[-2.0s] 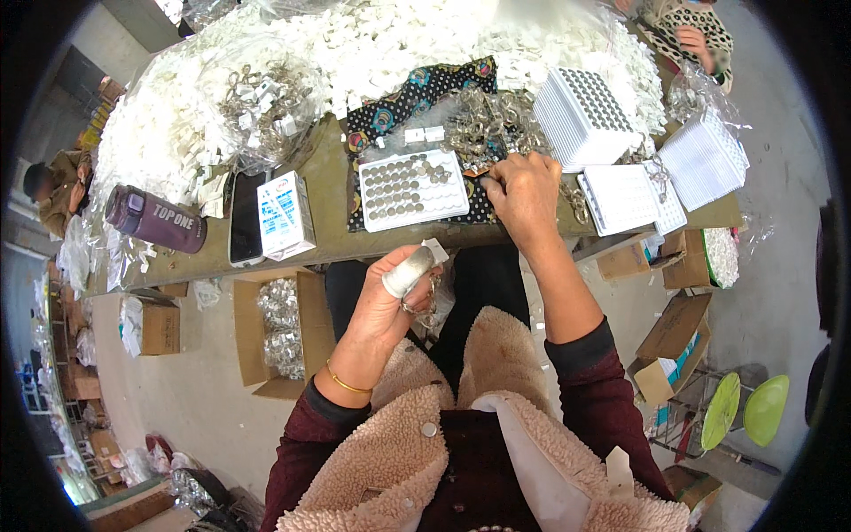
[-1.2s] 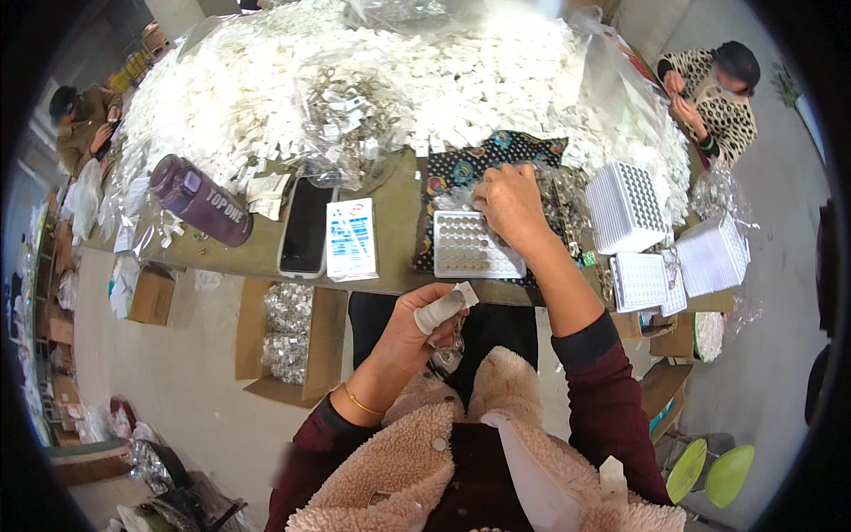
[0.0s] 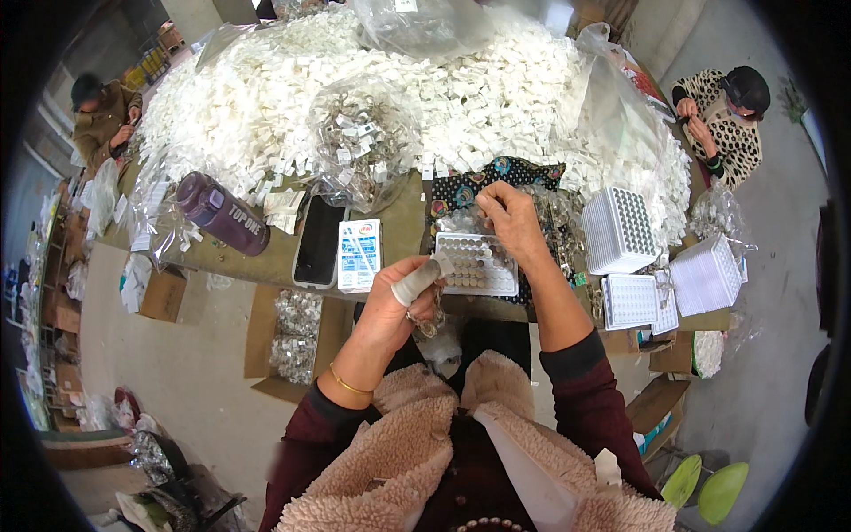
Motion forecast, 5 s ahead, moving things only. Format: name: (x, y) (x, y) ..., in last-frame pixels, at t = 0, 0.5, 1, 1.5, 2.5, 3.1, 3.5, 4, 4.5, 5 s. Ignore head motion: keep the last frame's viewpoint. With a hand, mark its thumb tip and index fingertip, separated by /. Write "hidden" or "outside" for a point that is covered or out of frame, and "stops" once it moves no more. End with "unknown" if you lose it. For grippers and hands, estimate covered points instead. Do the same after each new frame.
white keychain light with metal clasp: (439, 270) (431, 266) (447, 229) (457, 218) (445, 234) (446, 256) (455, 245) (355, 116) hidden hidden
white keychain light with metal clasp: (491, 216) (491, 216) (491, 216) (491, 216) (491, 216) (491, 216) (491, 216) (491, 216) (491, 216) (505, 236)
left hand: (429, 263)/(440, 267) (423, 250)/(436, 255) (447, 222)/(451, 216) (452, 218)/(458, 213) (433, 220)/(450, 228) (435, 246)/(448, 253) (455, 225)/(461, 236) (349, 130)/(353, 116) (470, 206)/(482, 205) (485, 239)/(483, 234)
right hand: (478, 196)/(481, 204) (468, 199)/(470, 208) (470, 204)/(472, 213) (468, 204)/(476, 198) (463, 219)/(460, 216) (465, 247)/(467, 244) (484, 256)/(486, 248) (529, 256)/(534, 255) (555, 226)/(559, 227) (520, 268)/(528, 238)

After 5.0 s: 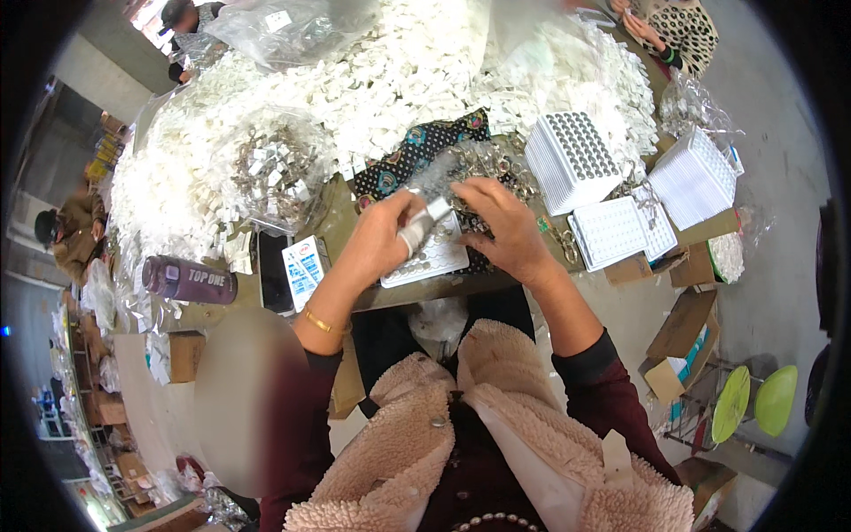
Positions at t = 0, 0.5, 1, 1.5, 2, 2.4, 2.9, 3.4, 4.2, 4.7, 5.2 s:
white keychain light with metal clasp: (437, 209) (440, 247) (430, 242) (425, 249) (419, 249) (411, 254) (417, 244) (395, 245) (395, 254) (410, 261) (396, 254)
metal key ring with clasp: hidden hidden (543, 242) (463, 286) (457, 297) (454, 277) (467, 257) (537, 241) hidden hidden hidden
left hand: (419, 218)/(416, 213) (430, 240)/(441, 239) (433, 249)/(443, 241) (435, 275)/(437, 256) (424, 278)/(423, 260) (416, 272)/(413, 260) (423, 256)/(429, 246) (403, 257)/(410, 237) (386, 263)/(408, 245) (417, 271)/(414, 246) (389, 269)/(411, 245)
right hand: (464, 236)/(458, 203) (459, 252)/(465, 239) (540, 228)/(550, 228) (452, 267)/(459, 254) (438, 277)/(442, 264) (435, 273)/(439, 266) (480, 242)/(486, 234) (539, 221)/(537, 212) (434, 268)/(434, 265) (442, 256)/(444, 255) (439, 261)/(434, 263)

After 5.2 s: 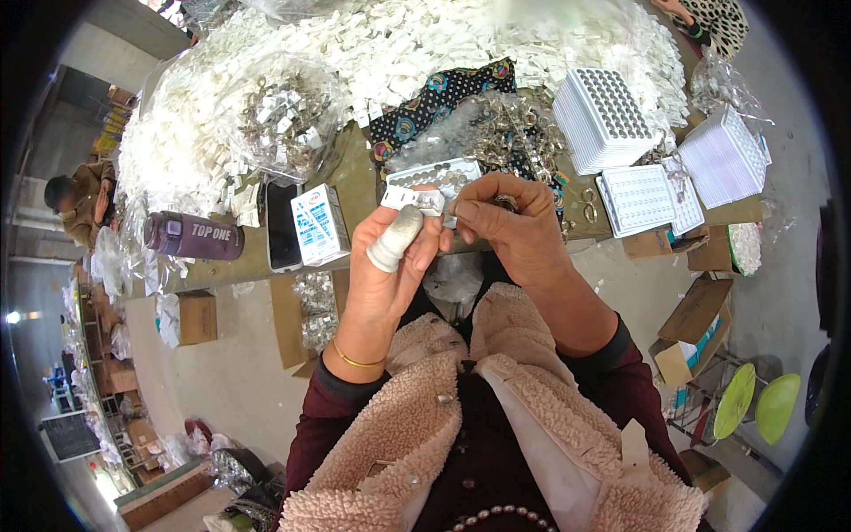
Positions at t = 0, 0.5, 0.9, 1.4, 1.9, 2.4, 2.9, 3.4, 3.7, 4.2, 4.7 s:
white keychain light with metal clasp: (414, 199) (388, 205) (394, 202) (411, 205) (413, 203) (397, 201) (403, 203) (404, 204) (419, 222) (391, 205) (404, 203)
left hand: (405, 215)/(430, 190) (392, 215)/(405, 193) (400, 213)/(408, 191) (417, 213)/(428, 196) (412, 214)/(428, 198) (404, 214)/(409, 186) (408, 215)/(415, 191) (420, 220)/(411, 190) (435, 231)/(419, 201) (403, 222)/(407, 196) (415, 217)/(414, 191)
right hand: (462, 208)/(456, 210) (471, 192)/(449, 192) (446, 211)/(446, 203) (450, 217)/(454, 217) (462, 204)/(461, 214) (461, 207)/(461, 206) (448, 212)/(457, 201) (451, 217)/(460, 215) (451, 223)/(466, 220) (458, 211)/(454, 201) (447, 219)/(453, 216)

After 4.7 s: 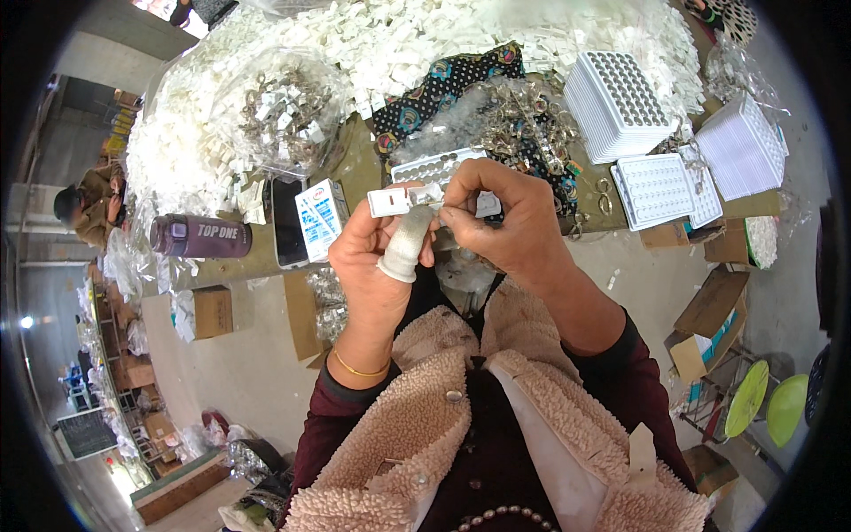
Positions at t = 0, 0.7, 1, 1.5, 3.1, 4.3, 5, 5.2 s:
white keychain light with metal clasp: (406, 199) (401, 198) (406, 196) (417, 210) (407, 215) (422, 213) (424, 202) (424, 200)
left hand: (417, 214)/(415, 187) (415, 213)/(421, 187) (421, 215)/(424, 185) (426, 224)/(420, 191) (414, 230)/(424, 216) (426, 232)/(437, 225) (427, 225)/(434, 219) (425, 225)/(432, 215)
right hand: (452, 214)/(457, 212) (458, 214)/(462, 206) (458, 209)/(468, 208) (458, 200)/(468, 207) (484, 167)/(486, 166) (491, 182)/(483, 177) (489, 185)/(479, 183) (475, 189)/(469, 180)

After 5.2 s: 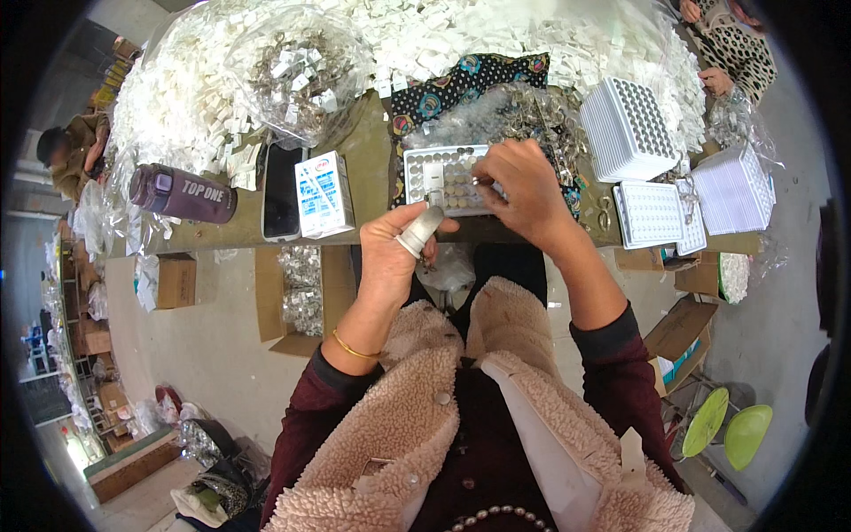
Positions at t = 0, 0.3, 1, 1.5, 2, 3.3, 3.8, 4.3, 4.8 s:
white keychain light with metal clasp: (435, 188) (443, 190) (440, 200) (440, 188) (437, 194) (440, 210) (436, 217) (418, 209) (419, 201)
left hand: (433, 214)/(439, 205) (440, 220)/(441, 205) (439, 215)/(443, 217) (442, 214)/(447, 200) (443, 220)/(444, 206) (416, 210)/(442, 203) (419, 216)/(447, 221) (395, 211)/(413, 200) (399, 206)/(413, 195)
right hand: (485, 186)/(483, 176) (458, 200)/(457, 190) (492, 166)/(492, 163) (462, 198)/(465, 189) (455, 210)/(450, 201) (445, 228)/(442, 200) (446, 219)/(451, 201) (476, 126)/(480, 127) (474, 120)/(478, 121)

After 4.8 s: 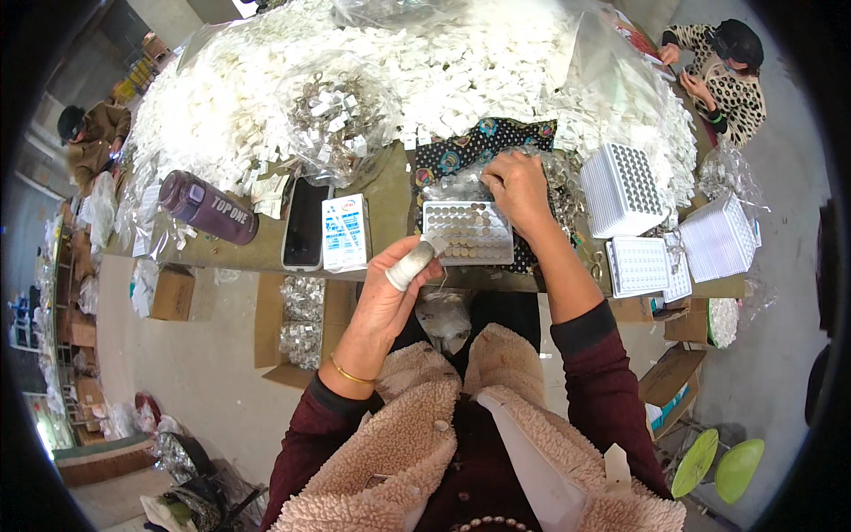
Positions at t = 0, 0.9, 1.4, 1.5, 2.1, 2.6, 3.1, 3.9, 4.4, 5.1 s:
white keychain light with metal clasp: (436, 247) (445, 236) (448, 221) (449, 214) (452, 205) (453, 215) (444, 232) (456, 256) (486, 260) (479, 267)
metal key ring with clasp: hidden hidden hidden hidden hidden hidden hidden (570, 264) (500, 254) (492, 257)
left hand: (419, 251)/(431, 242) (434, 239)/(444, 229) (440, 219)/(453, 215) (440, 215)/(452, 208) (441, 205)/(452, 198) (442, 211)/(456, 216) (432, 229)/(443, 231) (454, 237)/(471, 241) (483, 257)/(498, 251) (476, 270)/(482, 264)
right hand: (486, 178)/(490, 179) (482, 172)/(491, 172) (473, 174)/(470, 177) (473, 176)/(467, 175) (471, 193)/(473, 192) (468, 210)/(473, 206) (458, 227)/(464, 221) (572, 245)/(581, 241) (494, 265)/(503, 247) (491, 269)/(485, 251)

